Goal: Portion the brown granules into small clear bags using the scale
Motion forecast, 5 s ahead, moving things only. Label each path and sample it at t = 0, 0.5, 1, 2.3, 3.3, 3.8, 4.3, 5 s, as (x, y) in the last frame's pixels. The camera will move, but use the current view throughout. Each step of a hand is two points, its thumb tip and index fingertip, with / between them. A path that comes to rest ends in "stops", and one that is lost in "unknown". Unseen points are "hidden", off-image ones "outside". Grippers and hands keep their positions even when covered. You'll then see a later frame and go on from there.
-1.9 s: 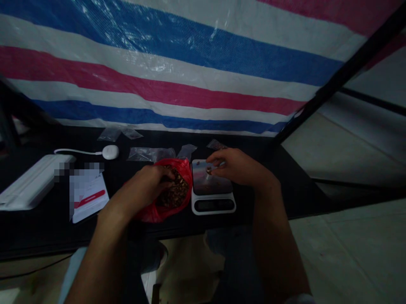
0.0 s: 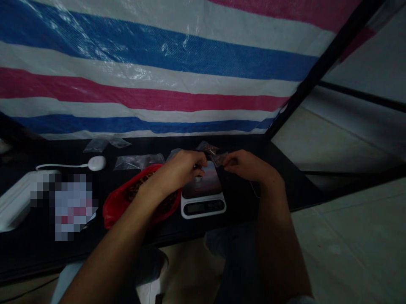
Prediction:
left hand: (201, 171)/(205, 169) (201, 166)/(205, 168) (187, 175)/(190, 179) (178, 159)/(182, 163) (164, 185)/(170, 181) (159, 189)/(168, 188) unknown
right hand: (225, 169)/(221, 169) (227, 178)/(224, 180) (202, 168)/(199, 171) (207, 161)/(202, 163) (210, 159)/(203, 160) (187, 170)/(182, 173) (161, 190)/(157, 191) (177, 175)/(170, 175)

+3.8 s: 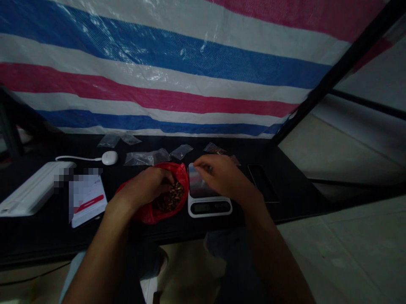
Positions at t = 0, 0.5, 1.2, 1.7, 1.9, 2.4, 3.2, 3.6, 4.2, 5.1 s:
right hand: (197, 169)/(191, 172) (169, 187)/(165, 188) (187, 174)/(180, 174) (206, 171)/(201, 174) (206, 173)/(200, 175) (206, 174)/(199, 169) (214, 156)/(207, 155) (216, 156)/(211, 155) (218, 158)/(211, 156) (227, 154)/(221, 153)

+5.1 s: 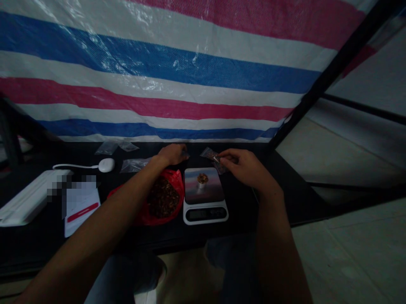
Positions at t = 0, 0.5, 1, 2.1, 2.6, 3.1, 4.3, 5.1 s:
small clear measuring cup: (202, 181) (202, 181) (203, 177) (194, 172) (211, 175) hidden hidden hidden
small clear zip bag: (183, 155) (181, 151) (185, 180) (182, 175) (178, 168) (192, 147) (194, 153) (194, 153)
left hand: (187, 157)/(186, 152) (189, 156)/(190, 138) (189, 185)/(192, 165) (192, 185)/(189, 159) (185, 173)/(180, 152) (196, 149)/(199, 135) (168, 194)/(174, 190) (162, 189)/(169, 189)
right hand: (221, 159)/(215, 159) (209, 186)/(205, 170) (203, 186)/(198, 178) (194, 177)/(187, 168) (210, 182)/(208, 169) (265, 194)/(275, 201) (264, 181)/(269, 191) (262, 195)/(266, 191)

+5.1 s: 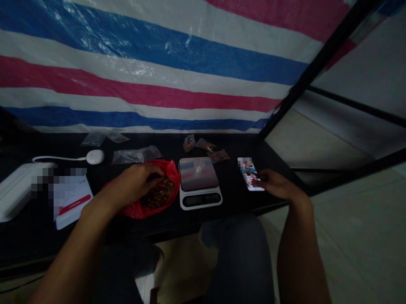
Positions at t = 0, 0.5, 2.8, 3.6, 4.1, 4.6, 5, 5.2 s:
left hand: (158, 178)/(165, 179) (166, 170)/(172, 171) (148, 182)/(158, 183) (153, 187)/(160, 182) (151, 184)/(158, 183) (151, 181)/(159, 181) (159, 179)/(165, 178) (161, 177)/(168, 176)
right hand: (252, 180)/(256, 178) (251, 166)/(255, 162) (162, 178)/(157, 183) (200, 162)/(197, 164) (200, 165)/(195, 164) (209, 165)/(205, 168) (208, 173)/(206, 176) (202, 163)/(199, 165)

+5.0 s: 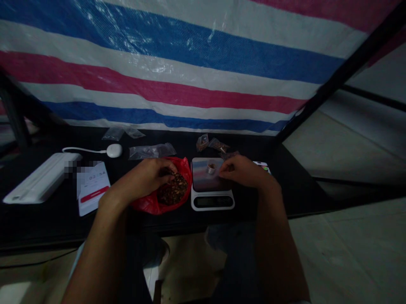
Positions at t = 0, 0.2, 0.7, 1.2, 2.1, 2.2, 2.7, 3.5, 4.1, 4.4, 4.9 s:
left hand: (172, 177)/(178, 176) (175, 175)/(181, 174) (179, 173)/(185, 172) (210, 161)/(215, 163) (212, 163)/(215, 171) (213, 164)/(218, 170) (214, 164)/(223, 167) (175, 182)/(180, 180) (173, 179)/(180, 181) (178, 168)/(183, 170) (214, 164)/(218, 169)
right hand: (221, 174)/(219, 178) (216, 164)/(213, 166) (258, 166)/(260, 168) (274, 194)/(280, 198) (272, 194)/(281, 200) (272, 194)/(281, 200) (272, 193)/(281, 199) (271, 192)/(280, 200) (271, 193)/(279, 200) (272, 192)/(279, 199) (278, 184)/(280, 192)

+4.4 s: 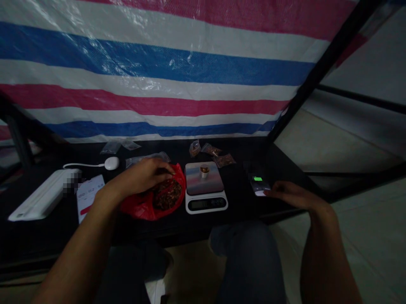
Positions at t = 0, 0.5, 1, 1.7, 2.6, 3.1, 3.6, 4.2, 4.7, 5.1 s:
left hand: (171, 175)/(177, 176) (204, 168)/(209, 172) unknown
right hand: (263, 190)/(272, 196) (268, 182)/(272, 190) (257, 173)/(255, 176) (159, 197)/(159, 189) (166, 191)/(161, 196) (201, 166)/(197, 166) (203, 168)/(200, 172) (206, 164)/(198, 161) (212, 161)/(206, 161) (217, 175)/(214, 178)

